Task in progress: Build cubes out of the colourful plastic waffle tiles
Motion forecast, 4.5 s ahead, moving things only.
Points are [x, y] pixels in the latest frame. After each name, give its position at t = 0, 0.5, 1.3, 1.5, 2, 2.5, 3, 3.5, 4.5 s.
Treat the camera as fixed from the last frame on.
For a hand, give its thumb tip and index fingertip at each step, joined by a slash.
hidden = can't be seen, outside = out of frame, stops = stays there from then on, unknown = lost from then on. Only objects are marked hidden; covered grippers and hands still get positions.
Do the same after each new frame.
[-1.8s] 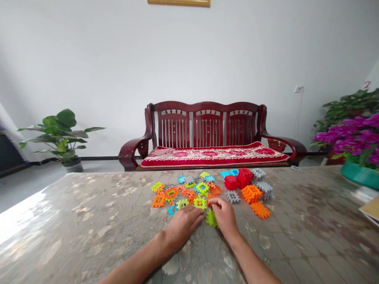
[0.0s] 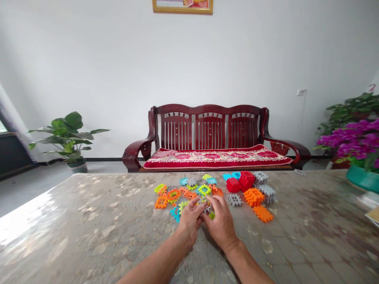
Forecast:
grey window waffle tile: [207, 207] [223, 197] [234, 197] stops
grey open-centre waffle tile: [192, 182] [192, 182] [192, 182] [192, 182] [192, 182] [192, 182] [192, 182] [199, 178] [199, 181]
left hand: [206, 202]/[200, 197] [179, 202]/[178, 194] [162, 204]/[167, 204] [162, 205]/[167, 204] [163, 206]/[169, 205] [161, 205]/[167, 203] [179, 195]/[186, 193] [199, 178]/[199, 176] [200, 181]/[200, 179]
right hand: [204, 210]/[205, 197] [224, 201]/[226, 192] [234, 201]/[239, 192] [235, 202]/[239, 192] [235, 202]/[239, 193] [220, 208]/[212, 203] [217, 207]/[211, 207] [217, 206]/[211, 207] [218, 204]/[212, 202]

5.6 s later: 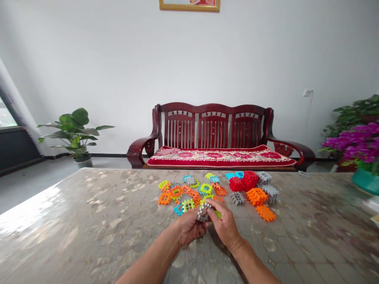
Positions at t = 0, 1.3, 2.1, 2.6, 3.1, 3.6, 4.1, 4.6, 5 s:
grey open-centre waffle tile: [204, 212] [218, 199] [267, 175] [262, 175] stops
green four-pane waffle tile: [188, 206] [188, 206] [188, 206] [188, 206] [188, 206] [188, 206] [197, 216] stops
right hand: [209, 209]/[205, 202] [217, 205]/[218, 193] [267, 178]/[273, 174] [266, 176]/[273, 170] [228, 196]/[224, 191] [222, 206]/[218, 198] stops

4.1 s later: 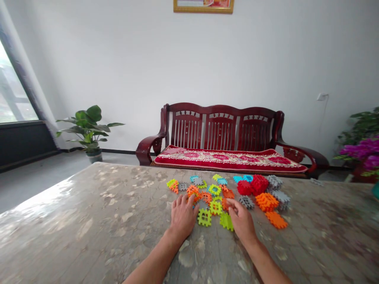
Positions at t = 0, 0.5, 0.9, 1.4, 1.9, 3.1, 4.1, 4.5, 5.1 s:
left hand: [196, 205]/[195, 196] [197, 204]/[196, 197] [197, 204]/[196, 197] [196, 203]/[196, 197] [197, 204]/[196, 197] [197, 204]/[196, 197] [197, 204]/[197, 198] [196, 205]/[197, 201] [196, 204]/[201, 204]

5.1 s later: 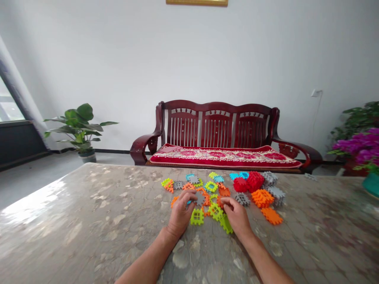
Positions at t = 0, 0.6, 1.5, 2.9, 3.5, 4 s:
solid grey waffle tile: [200, 199] [201, 203] [202, 200] [242, 187] [280, 192] [278, 192]
left hand: [191, 203]/[196, 203] [196, 202]/[199, 201] [199, 201]/[194, 193] [202, 204]/[200, 200] [193, 200]/[195, 196] [194, 201]/[195, 197]
right hand: [225, 206]/[220, 202] [225, 206]/[220, 202] [222, 207]/[217, 202] [241, 194]/[247, 183] [279, 195]/[287, 191] [279, 196]/[289, 191]

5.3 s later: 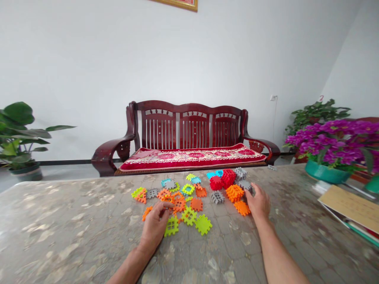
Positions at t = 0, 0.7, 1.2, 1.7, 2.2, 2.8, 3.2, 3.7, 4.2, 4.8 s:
grey cut-out waffle tile: [152, 193] [152, 193] [152, 193] [152, 193] [155, 193] [175, 195] [188, 207] [192, 207] [189, 209] [192, 206]
left hand: [169, 211]/[172, 209] [168, 212]/[173, 209] [159, 206]/[163, 203] [146, 199]/[151, 190] [154, 196]/[155, 195] [173, 191]/[174, 198] [184, 205]/[183, 209] [192, 212]/[190, 209] [187, 209]/[186, 203] [180, 203]/[180, 197]
right hand: [247, 189]/[251, 184] [250, 187]/[248, 183] [207, 204]/[200, 203] [206, 209]/[198, 213] [206, 209]/[199, 212] [204, 208]/[198, 205] [197, 217]/[194, 198] [198, 209]/[195, 201] [195, 218]/[191, 199] [197, 213]/[194, 199]

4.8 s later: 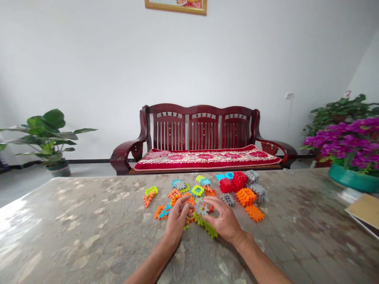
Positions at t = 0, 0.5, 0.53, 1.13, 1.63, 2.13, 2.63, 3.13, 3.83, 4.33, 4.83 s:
grey cut-out waffle tile: [203, 207] [256, 174] [256, 174] [252, 173] stops
green four-pane waffle tile: [187, 224] [187, 224] [187, 224] [187, 224] [187, 224] [187, 224] [187, 224] [187, 224] [176, 222] stops
green four-pane waffle tile: [199, 219] [199, 219] [199, 219] [199, 219] [199, 219] [199, 219] [199, 219] [197, 223] [190, 218] stops
green frame waffle tile: [151, 191] [151, 191] [151, 191] [151, 191] [151, 191] [154, 190] [166, 193] stops
small green waffle tile: [200, 178] [200, 178] [200, 178] [200, 178] [200, 178] [199, 179] [193, 185] stops
left hand: [190, 203]/[190, 198] [181, 203]/[182, 197] [181, 203]/[183, 198] [181, 204]/[184, 202] [161, 195]/[164, 190] [157, 198]/[154, 191] [166, 198]/[165, 191] [171, 213]/[166, 191] [160, 202]/[159, 193] [154, 197]/[155, 193] [153, 200]/[157, 196]
right hand: [207, 214]/[204, 200] [256, 177]/[263, 173] [257, 176]/[264, 173] [255, 173]/[263, 168] [215, 193]/[212, 185] [199, 182]/[201, 178] [200, 191]/[199, 186] [208, 198]/[206, 192] [213, 196]/[207, 194] stops

